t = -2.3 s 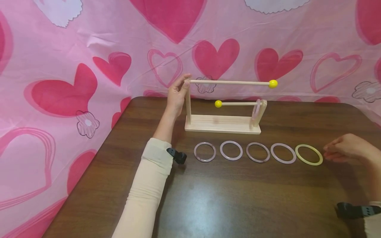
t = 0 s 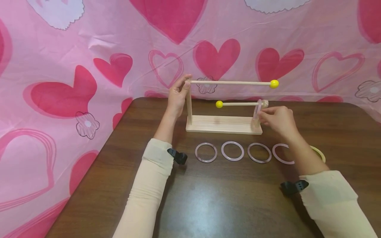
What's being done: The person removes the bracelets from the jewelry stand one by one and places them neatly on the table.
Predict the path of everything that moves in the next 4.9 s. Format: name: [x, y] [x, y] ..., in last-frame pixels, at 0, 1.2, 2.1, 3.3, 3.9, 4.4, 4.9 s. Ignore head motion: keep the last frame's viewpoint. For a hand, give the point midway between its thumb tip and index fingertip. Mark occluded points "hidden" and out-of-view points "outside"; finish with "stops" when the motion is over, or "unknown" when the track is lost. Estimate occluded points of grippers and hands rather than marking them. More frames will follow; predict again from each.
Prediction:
translucent pale pink bangle: [258, 110] [253, 109] [246, 107] [238, 108] [231, 107] [225, 107] [222, 108]
right hand: [261, 112] [260, 111] [253, 110] [246, 110] [239, 110] [233, 110] [230, 110]

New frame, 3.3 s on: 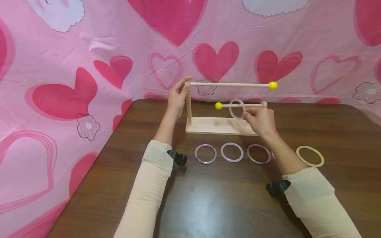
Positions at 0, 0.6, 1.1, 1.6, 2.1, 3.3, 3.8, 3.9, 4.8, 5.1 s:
translucent pale pink bangle: [237, 109] [230, 109] [224, 109] [222, 109] [222, 109] [235, 107] [244, 108] [246, 108] [270, 108] [276, 111]
right hand: [246, 111] [239, 111] [233, 111] [230, 111] [232, 112] [244, 110] [253, 110] [256, 110] [282, 110] [288, 112]

